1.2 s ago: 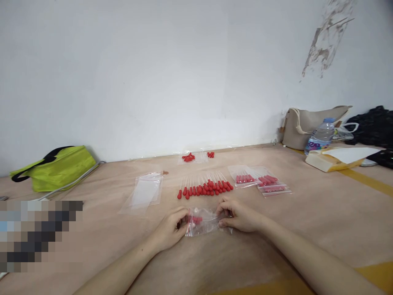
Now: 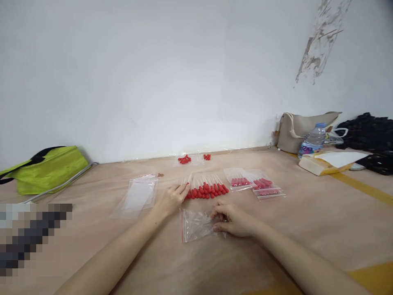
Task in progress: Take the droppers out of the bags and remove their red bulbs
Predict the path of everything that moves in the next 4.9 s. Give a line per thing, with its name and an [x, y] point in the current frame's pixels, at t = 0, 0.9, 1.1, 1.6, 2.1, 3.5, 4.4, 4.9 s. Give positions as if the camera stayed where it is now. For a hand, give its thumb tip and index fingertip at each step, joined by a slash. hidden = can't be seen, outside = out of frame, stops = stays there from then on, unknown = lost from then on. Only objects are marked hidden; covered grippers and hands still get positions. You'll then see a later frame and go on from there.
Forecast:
clear zip bag: [201, 225] [199, 236] [202, 235] [207, 247] [201, 232] [135, 198] [127, 208] [127, 208]
clear zip bag: [238, 179] [238, 179] [238, 179] [238, 179] [238, 179] [240, 170] [208, 242] [208, 248]
left hand: [181, 193]/[190, 189] [190, 250]/[201, 224] [186, 254]/[198, 224] [183, 253]/[190, 214] [185, 225]/[182, 202] [139, 192]/[138, 186] [197, 212]/[192, 216] [196, 217]/[196, 215]
right hand: [215, 229]/[213, 222] [217, 244]/[207, 220] [228, 253]/[206, 216] [208, 228]/[208, 209] [205, 218]/[211, 215] [258, 164]/[260, 169] [199, 204]/[197, 201] [197, 212]/[195, 211]

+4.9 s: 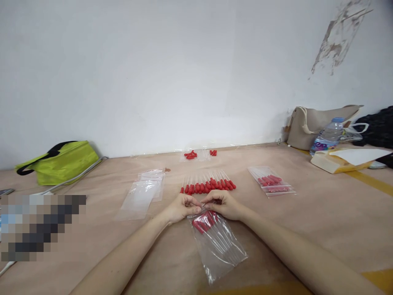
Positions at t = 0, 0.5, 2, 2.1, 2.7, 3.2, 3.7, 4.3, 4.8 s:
clear zip bag: [216, 242] [215, 247] [212, 237] [211, 233] [207, 224] [205, 223] [207, 222] [207, 222] [203, 220]
bunch of red-bulb droppers: hidden hidden hidden hidden hidden hidden [197, 222] [193, 218] [157, 201]
left hand: [204, 211]/[202, 209] [204, 213]/[200, 209] [200, 209]/[198, 210] [199, 207]/[199, 210] [189, 217]/[190, 219] [193, 237]/[193, 223] [188, 228]/[193, 223] [191, 222]/[196, 211] [152, 199]/[153, 195]
right hand: [204, 206]/[202, 205] [204, 213]/[206, 210] [211, 215]/[210, 199] [218, 224]/[218, 207] [219, 222]/[215, 212] [216, 219]/[219, 214] [220, 219]/[219, 212] stops

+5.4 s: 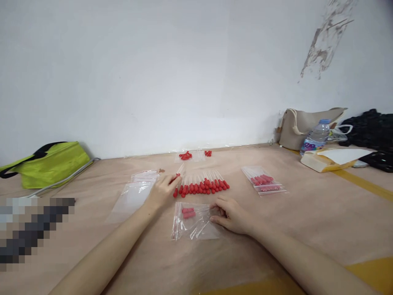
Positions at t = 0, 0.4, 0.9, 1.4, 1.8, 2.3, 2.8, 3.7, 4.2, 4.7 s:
bunch of red-bulb droppers: [179, 175] [180, 183] [178, 182] [175, 183] [171, 185] [167, 189] [171, 191] [175, 191] stops
bunch of red-bulb droppers: [193, 213] [193, 213] [193, 213] [193, 213] [193, 213] [193, 213] [193, 213] [193, 213] [194, 218] [183, 221]
left hand: [174, 182]/[181, 179] [178, 190]/[186, 187] [180, 184]/[181, 180] [179, 183]/[177, 183] [174, 185]/[171, 184] [168, 186]/[164, 184] [173, 184]/[173, 189] [176, 220]/[177, 225] [189, 224]/[191, 216] [173, 224]/[179, 223]

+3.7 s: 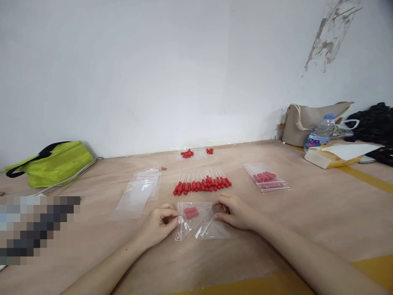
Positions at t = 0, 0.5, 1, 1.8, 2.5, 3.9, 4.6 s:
bunch of red-bulb droppers: [196, 212] [196, 214] [185, 217] [173, 220] [143, 176] [181, 181] [176, 185]
left hand: [179, 216]/[179, 222] [192, 220]/[193, 213] [176, 220]/[182, 219] [171, 223]/[172, 220] [142, 179]/[140, 172] [183, 183]/[190, 181] [176, 175]/[180, 170]

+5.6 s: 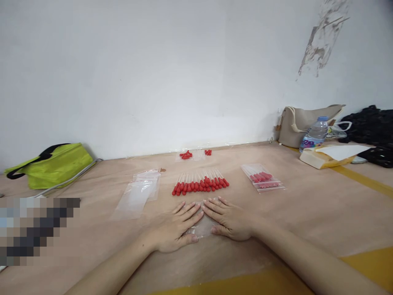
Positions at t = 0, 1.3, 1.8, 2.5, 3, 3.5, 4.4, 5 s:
clear zip bag: [201, 223] [132, 209] [132, 206] [133, 204] [129, 208] stops
clear zip bag: [260, 176] [256, 175] [253, 172] [246, 166] [198, 230] [191, 230] [192, 231] [188, 230]
right hand: [213, 233]/[202, 208] [255, 172]/[259, 173] unknown

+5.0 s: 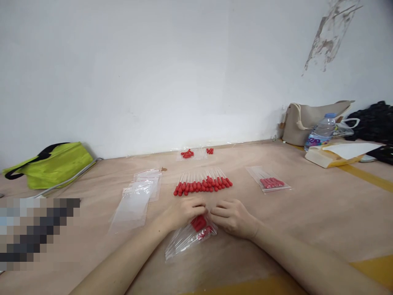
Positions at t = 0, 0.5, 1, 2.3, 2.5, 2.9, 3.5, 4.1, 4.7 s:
clear zip bag: [191, 233] [191, 230] [193, 228] [198, 218] stops
bunch of red-bulb droppers: hidden hidden hidden hidden [205, 215] [211, 211] [229, 195] [235, 173] [232, 176]
left hand: [203, 210]/[204, 216] [201, 210]/[198, 216] [199, 212]/[205, 208] [196, 232]/[201, 210] stops
right hand: [214, 216]/[212, 219] [215, 219]/[215, 222] [219, 215]/[214, 220] [213, 228]/[211, 213] [210, 228]/[207, 213] [211, 222]/[212, 212] [236, 189]/[236, 185] [235, 177]/[235, 175] [237, 183]/[232, 174]

